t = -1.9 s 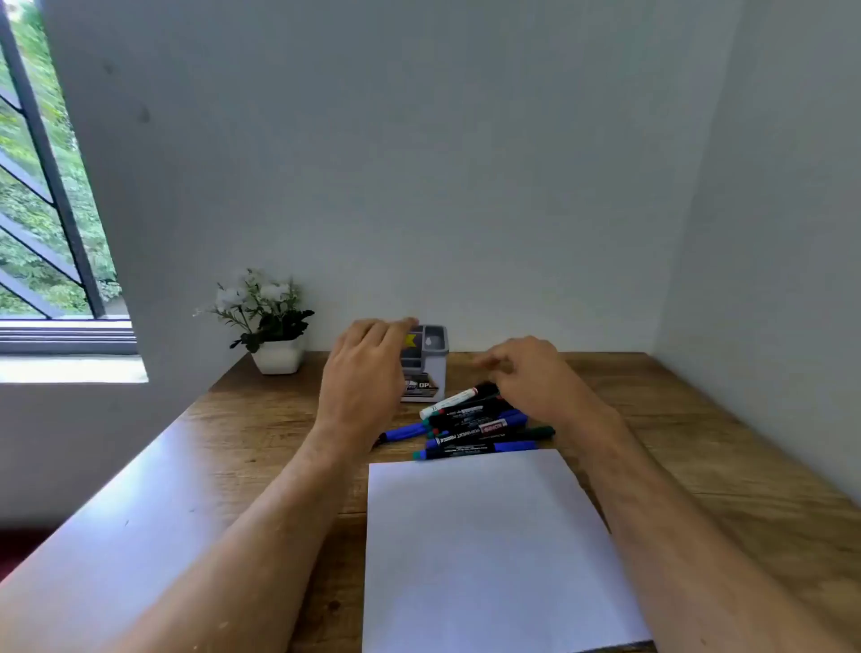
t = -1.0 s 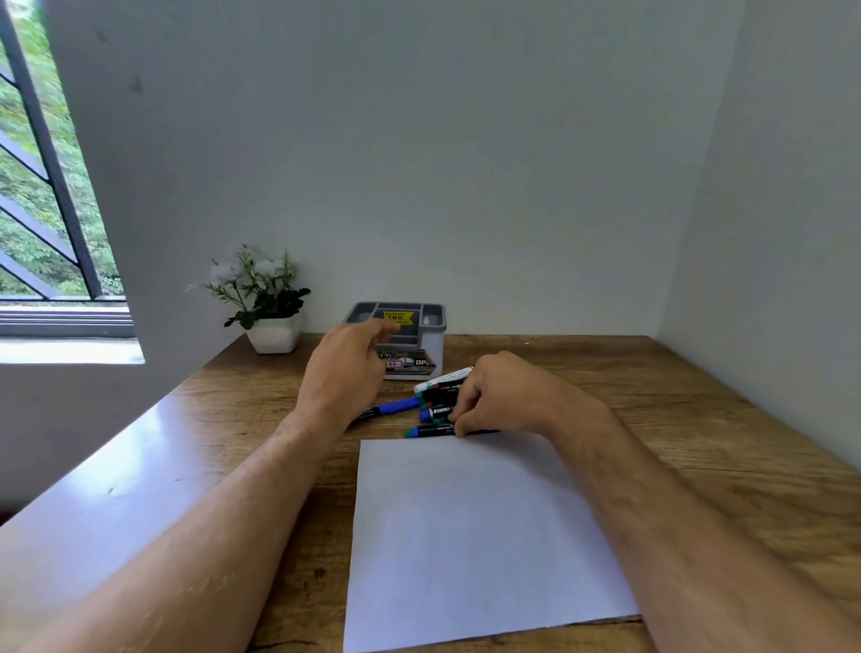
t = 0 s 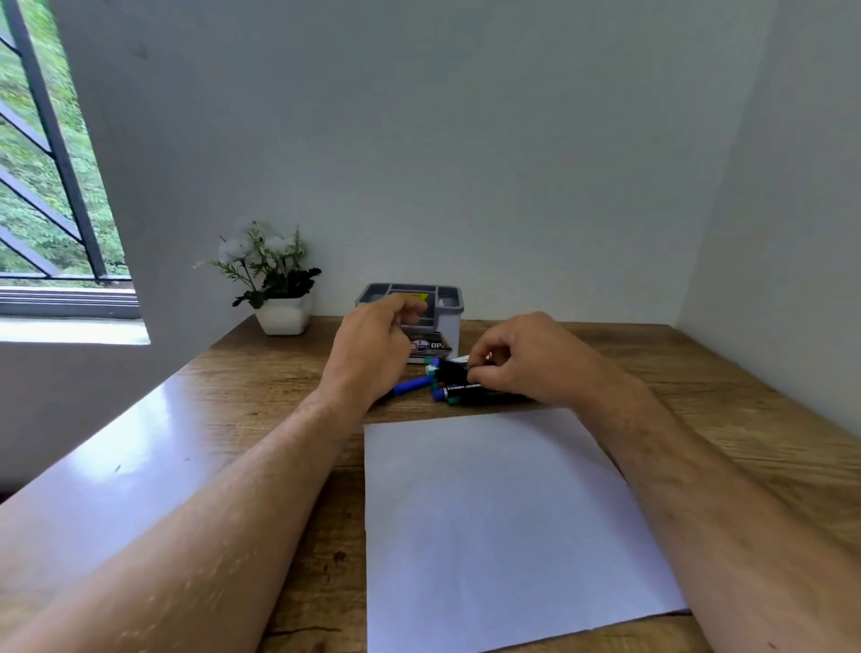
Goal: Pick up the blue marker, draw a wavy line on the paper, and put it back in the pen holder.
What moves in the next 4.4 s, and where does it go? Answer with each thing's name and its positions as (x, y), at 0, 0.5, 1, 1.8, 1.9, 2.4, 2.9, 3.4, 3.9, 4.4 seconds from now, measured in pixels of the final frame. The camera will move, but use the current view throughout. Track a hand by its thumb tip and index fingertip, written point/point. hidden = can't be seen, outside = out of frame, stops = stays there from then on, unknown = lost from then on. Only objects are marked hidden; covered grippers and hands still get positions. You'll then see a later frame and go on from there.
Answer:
blue-capped black marker: (476, 369) (490, 311) (466, 337) (466, 320) (487, 338) (490, 388) (441, 344) (473, 357) (445, 377) (430, 380)
left hand: (391, 320)/(422, 302) (443, 328)/(456, 317) (422, 299)/(426, 313) (416, 276)/(434, 291) (390, 273)/(406, 280) (400, 343)/(403, 365) (417, 384)/(410, 388) (420, 403)/(411, 395) (394, 403)/(405, 396) (397, 406)/(403, 399)
right hand: (469, 372)/(469, 371) (489, 307)/(498, 300) (464, 334)/(449, 353) (458, 304)/(458, 353) (467, 303)/(471, 352) (468, 445)/(489, 401) (424, 339)/(415, 292) (440, 334)/(426, 355) (402, 400)/(401, 397) (394, 393)/(405, 403)

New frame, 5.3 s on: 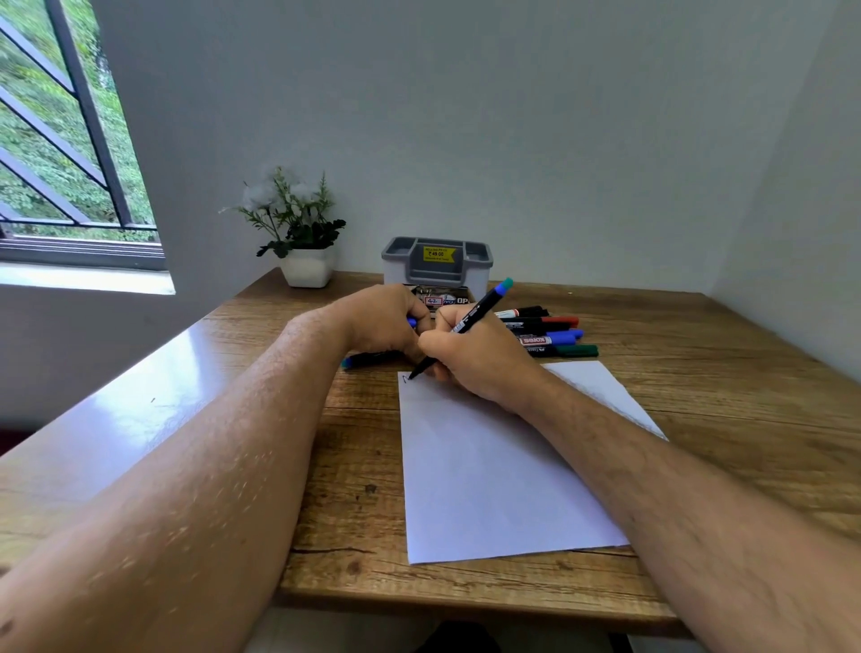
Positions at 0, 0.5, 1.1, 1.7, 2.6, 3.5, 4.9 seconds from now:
blue-capped black marker: (460, 327) (466, 326) (532, 282) (543, 259) (510, 253) (498, 255) (397, 164)
left hand: (423, 356)/(433, 350) (425, 359)/(428, 350) (416, 279)/(454, 288) (416, 253)/(427, 242) (418, 244)/(419, 238) (417, 245)/(417, 243) (379, 172)/(378, 122)
right hand: (420, 343)/(437, 353) (424, 340)/(441, 350) (478, 289)/(489, 300) (518, 253)/(509, 258) (501, 257)/(504, 265) (505, 264)/(496, 266) (451, 308)/(443, 297)

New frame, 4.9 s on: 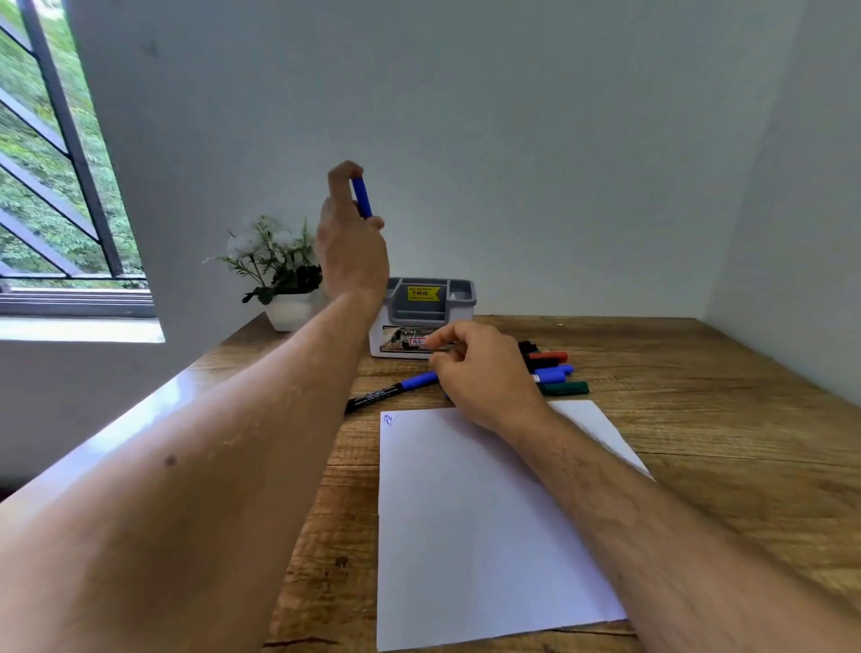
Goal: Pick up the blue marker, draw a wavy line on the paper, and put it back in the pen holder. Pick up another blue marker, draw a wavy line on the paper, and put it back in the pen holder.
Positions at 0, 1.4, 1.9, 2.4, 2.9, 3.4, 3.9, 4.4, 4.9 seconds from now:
blue-capped black marker: (366, 215) (373, 271) stops
blue-capped black marker: (390, 390) (390, 390) (393, 389) (388, 392) (406, 314) (448, 336) (470, 318) (474, 309) (450, 336)
left hand: (358, 218)/(354, 171) (429, 286)/(437, 282) (426, 372)/(422, 362) (429, 359)/(418, 351) (420, 264)/(415, 249) (430, 293)/(431, 274) (430, 271)/(443, 268) (425, 264)/(439, 263) (397, 271)/(405, 273)
right hand: (434, 351)/(426, 340) (495, 353)/(478, 341) (489, 372)/(466, 358) (485, 367)/(461, 353) (470, 328)/(457, 329) (476, 296)/(454, 325) (465, 302)/(451, 322) (460, 293)/(493, 352) (461, 342)/(447, 327)

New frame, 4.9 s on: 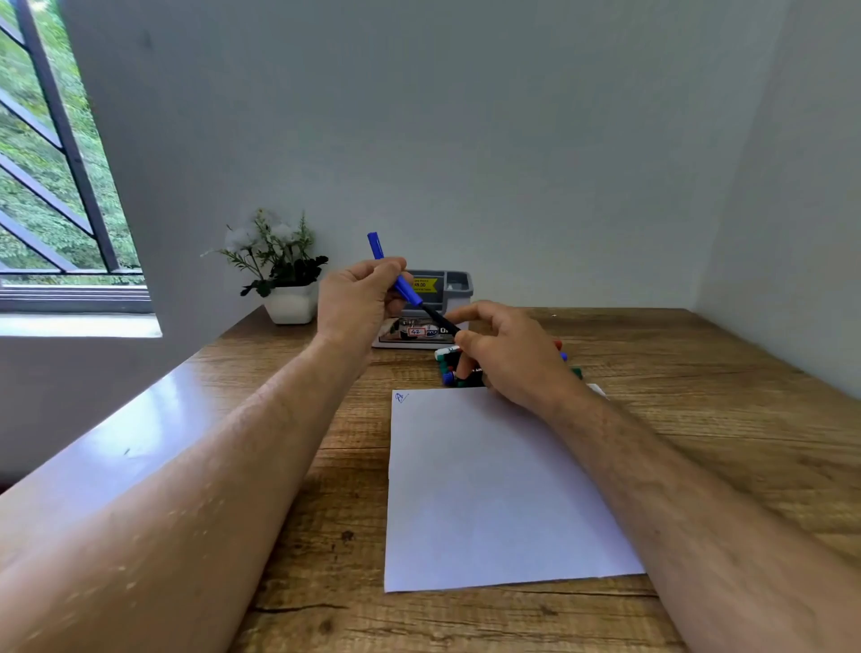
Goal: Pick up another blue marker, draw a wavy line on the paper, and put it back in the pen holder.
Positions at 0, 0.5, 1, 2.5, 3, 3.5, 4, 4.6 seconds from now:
blue-capped black marker: (448, 324) (456, 304) (469, 346) (466, 354) (469, 348) (498, 323) (510, 306) (498, 299)
left hand: (396, 261)/(403, 263) (394, 298)/(422, 306) (430, 363)/(432, 357) (435, 389)/(437, 372) (439, 391)/(437, 372) (419, 300)/(439, 342) (407, 300)/(425, 296) (401, 279)/(406, 279)
right hand: (459, 329)/(445, 316) (448, 335)/(443, 320) (433, 351)/(426, 371) (431, 362)/(439, 375) (436, 359)/(447, 373) (462, 327)/(469, 338) (474, 306)/(479, 303) (499, 291)/(497, 299)

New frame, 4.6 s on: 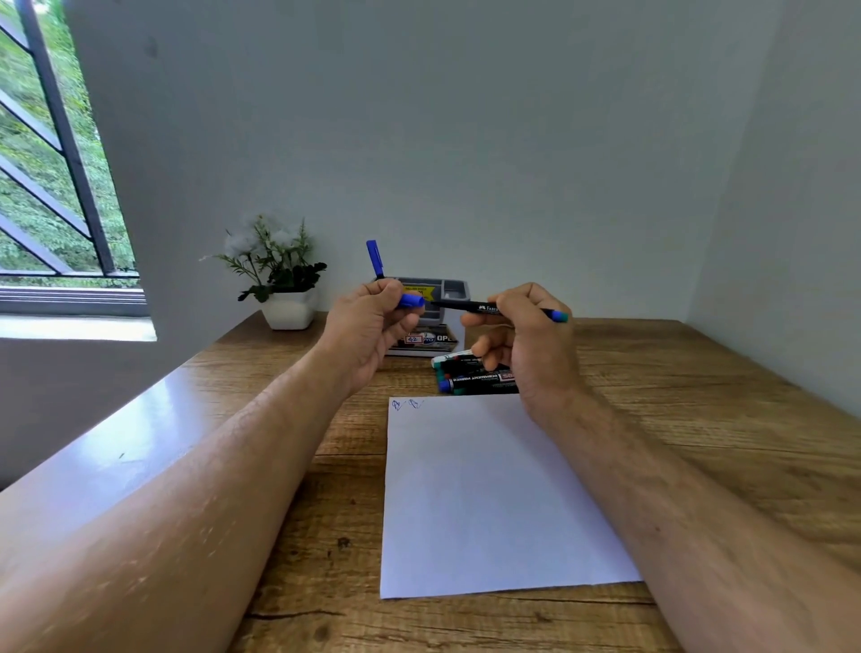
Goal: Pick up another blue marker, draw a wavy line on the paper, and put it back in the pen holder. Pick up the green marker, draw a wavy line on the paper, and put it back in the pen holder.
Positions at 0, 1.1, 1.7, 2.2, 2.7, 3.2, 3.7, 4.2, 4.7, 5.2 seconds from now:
blue-capped black marker: (495, 308) (475, 296) (478, 296) (455, 309) (439, 238) (457, 251) (465, 266) (461, 278) stops
left hand: (399, 286)/(404, 287) (410, 279)/(404, 278) (420, 285)/(411, 276) (425, 295)/(411, 270) (427, 214)/(418, 176) (453, 243)/(462, 210) (469, 273)/(457, 244) (461, 286)/(463, 281) (452, 319)/(457, 297) (466, 300)/(462, 264)
right hand: (496, 300)/(494, 308) (486, 294)/(478, 292) (490, 292)/(480, 297) (459, 322)/(458, 309) (466, 342)/(458, 327) (461, 346)/(449, 340) (458, 352)/(447, 350) (494, 351)/(473, 335) (492, 368)/(471, 359) (496, 375)/(464, 365)

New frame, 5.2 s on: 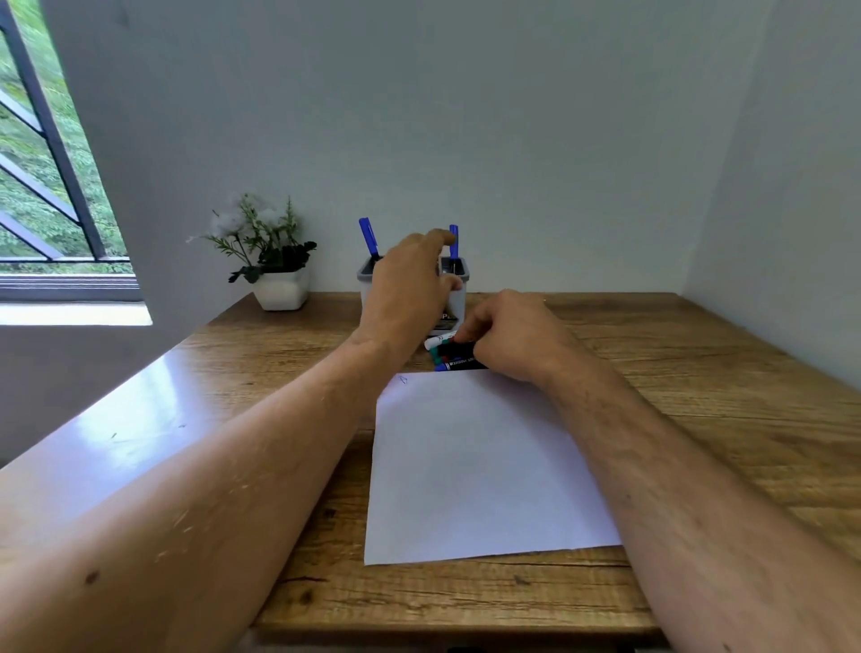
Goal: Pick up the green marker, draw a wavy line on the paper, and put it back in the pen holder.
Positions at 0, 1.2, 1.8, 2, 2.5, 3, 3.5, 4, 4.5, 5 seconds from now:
green-capped black marker: hidden (468, 365) (477, 300) (491, 283) (487, 278) (456, 302) (472, 319) (474, 306) (483, 307) (474, 289)
left hand: (455, 275)/(451, 238) (436, 317)/(440, 315) (437, 264)/(434, 288) (454, 262)/(445, 289) (421, 256)/(426, 252) (403, 237)/(412, 259) (434, 253)/(440, 260) (426, 237)/(438, 241) (383, 237)/(398, 240) (412, 317)/(434, 333)
right hand: (486, 350)/(453, 341) (460, 363)/(452, 355) (463, 287)/(455, 284) (506, 241)/(498, 233) (510, 277)/(511, 270) (449, 293)/(436, 323) (456, 276)/(443, 323) (455, 256)/(472, 317) (478, 284)/(448, 289) (450, 299)/(454, 292)

